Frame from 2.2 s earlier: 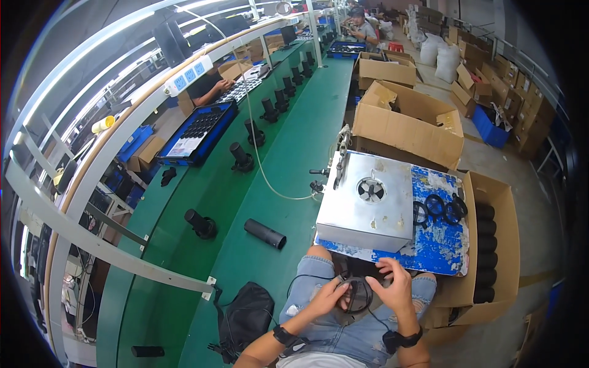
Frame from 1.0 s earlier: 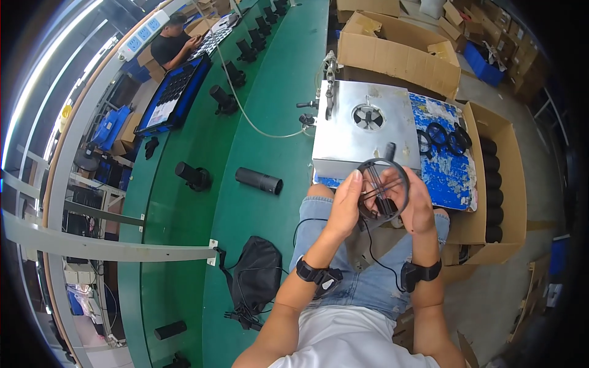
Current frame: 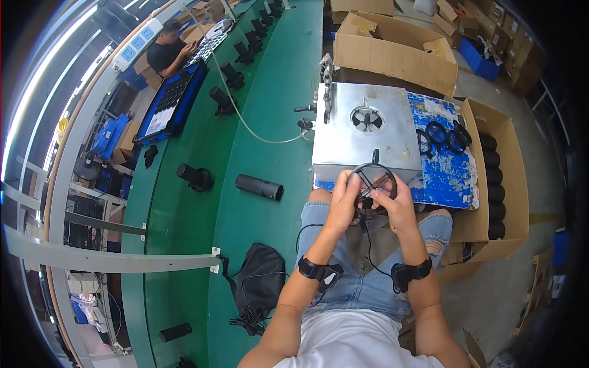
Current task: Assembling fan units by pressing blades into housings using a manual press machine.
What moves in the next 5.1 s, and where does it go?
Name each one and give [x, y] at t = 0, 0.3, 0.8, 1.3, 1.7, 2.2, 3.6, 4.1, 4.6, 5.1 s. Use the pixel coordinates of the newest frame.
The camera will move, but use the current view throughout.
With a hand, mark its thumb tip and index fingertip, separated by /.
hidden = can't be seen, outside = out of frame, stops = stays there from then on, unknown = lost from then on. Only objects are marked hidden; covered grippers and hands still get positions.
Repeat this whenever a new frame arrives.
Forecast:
black ring fan grille: [373, 187] [375, 135] [368, 118] [363, 113] [368, 116] stops
left hand: [360, 178]/[361, 180] [372, 142]/[364, 121] [364, 118]/[364, 103] [351, 115]/[348, 107] unknown
right hand: [375, 190]/[377, 181] [377, 141]/[379, 135] [376, 123]/[379, 107] [360, 136]/[378, 105] [365, 139]/[382, 110] [366, 137]/[383, 107] [367, 136]/[386, 106] [369, 140]/[384, 106] [374, 138]/[379, 103] [375, 136]/[386, 105]

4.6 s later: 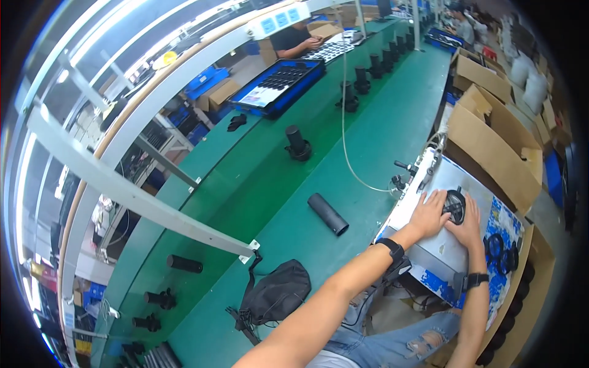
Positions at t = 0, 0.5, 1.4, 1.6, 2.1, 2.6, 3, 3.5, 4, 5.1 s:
black cylindrical housing: [328, 213] [328, 213] [328, 213] [328, 213] [328, 213] [328, 213] [328, 213] [350, 229] [430, 280] [467, 192]
left hand: [447, 216]/[443, 190] [396, 152]/[395, 152] [455, 214]/[458, 207] [445, 225]/[447, 215] [448, 217]/[446, 209] [439, 223]/[448, 210] [351, 209]/[340, 196] [355, 230]/[345, 205] [394, 306]/[412, 277] [403, 278]/[409, 282]
right hand: [446, 224]/[466, 194] [448, 223]/[471, 199] [462, 211]/[469, 204] [461, 205]/[467, 198] [459, 203]/[466, 194] [460, 204]/[467, 203] [465, 221]/[467, 224] [438, 270]/[434, 266] [458, 288]/[457, 251] [468, 179]/[474, 166]

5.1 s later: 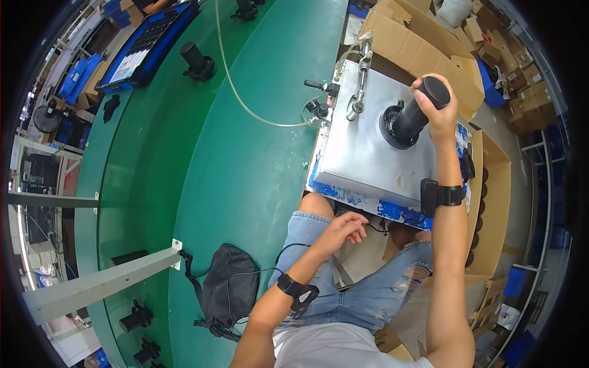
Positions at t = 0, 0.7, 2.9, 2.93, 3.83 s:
black ring fan grille: [399, 128] [399, 128] [524, 78] [529, 83] [152, 164]
black cylindrical housing: [420, 109] [413, 114] [543, 92] [549, 98] [138, 157]
black ring fan grille: [466, 166] hidden hidden hidden [426, 161]
left hand: [358, 222]/[366, 222] [363, 230]/[367, 228] [287, 70]/[282, 62] [285, 68]/[279, 56] [137, 149]/[116, 159]
right hand: [420, 94]/[424, 78] [405, 107]/[418, 96] [512, 96]/[502, 78] [513, 86]/[499, 72] [423, 180]/[425, 172]

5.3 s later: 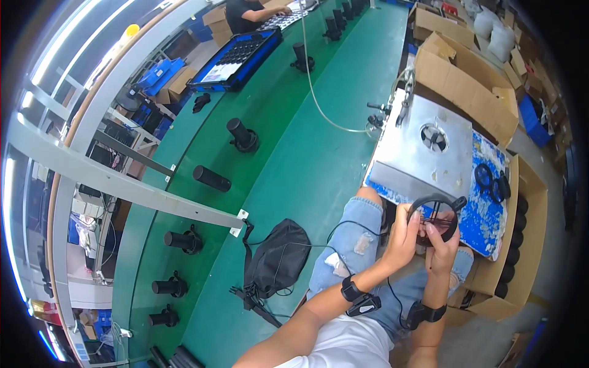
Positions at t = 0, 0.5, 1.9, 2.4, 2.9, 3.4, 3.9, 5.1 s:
black ring fan grille: [433, 219] [437, 206] [436, 136] [438, 136] [432, 133] [435, 138] [418, 128] [434, 138]
black cylindrical housing: [212, 178] [212, 178] [212, 178] [212, 178] [212, 178] [212, 178] [212, 178] [406, 191]
left hand: [419, 215]/[418, 211] [431, 213]/[424, 196] [428, 138]/[425, 122] [404, 114]/[403, 112] [361, 81]/[353, 84] [434, 161]/[430, 153] [439, 154]/[435, 146] [404, 146]/[408, 126]
right hand: [432, 226]/[441, 212] [436, 212]/[442, 203] [432, 151]/[448, 133] [427, 156]/[447, 129] [422, 153]/[440, 125] [444, 141]/[446, 131] [442, 132]/[445, 121] [421, 175]/[382, 170]

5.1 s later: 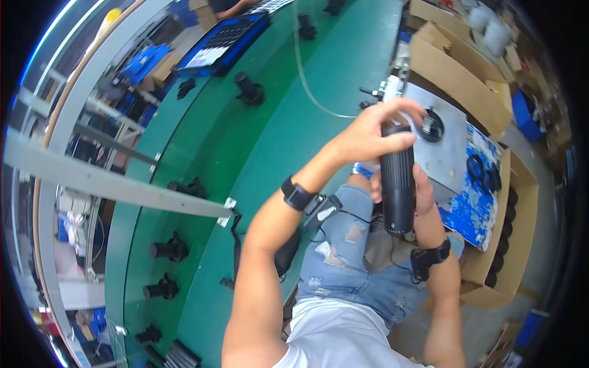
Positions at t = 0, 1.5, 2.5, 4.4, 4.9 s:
black ring fan grille: [429, 126] [429, 126] [429, 126] [388, 120] [242, 127]
black cylindrical housing: [398, 179] [433, 110] [432, 109] [398, 98] [229, 116]
left hand: [401, 135]/[405, 114] [396, 199]/[399, 207] [386, 191]/[389, 197] [409, 120]/[405, 74] [246, 114]/[225, 108]
right hand: [417, 165]/[375, 158] [431, 114]/[441, 106] [430, 112]/[442, 110] [403, 107]/[409, 71] [466, 251]/[468, 248]

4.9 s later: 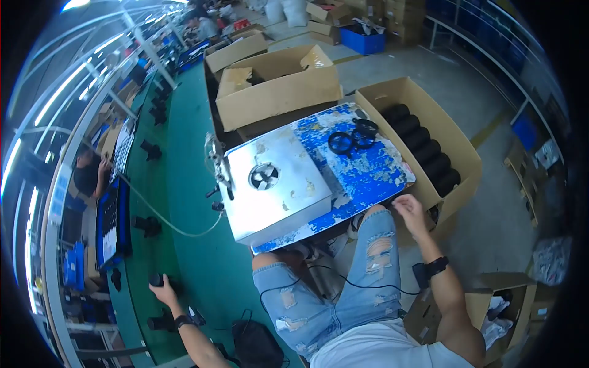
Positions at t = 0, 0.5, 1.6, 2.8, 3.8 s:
black ring fan grille: [171, 283] [174, 291] hidden [177, 256] [177, 256]
black cylindrical housing: [159, 281] [160, 291] hidden [164, 254] [164, 254]
stack of black ring grilles: hidden [449, 177] [447, 185] [449, 190] [365, 158]
left hand: [164, 274]/[150, 280] [157, 286]/[143, 296] [240, 286]/[233, 279] [252, 286]/[247, 279] [260, 278]/[255, 271]
right hand: [396, 206]/[396, 201] [429, 189]/[431, 187] [436, 195]/[445, 177] [441, 185]/[444, 193] [383, 144]/[374, 141]

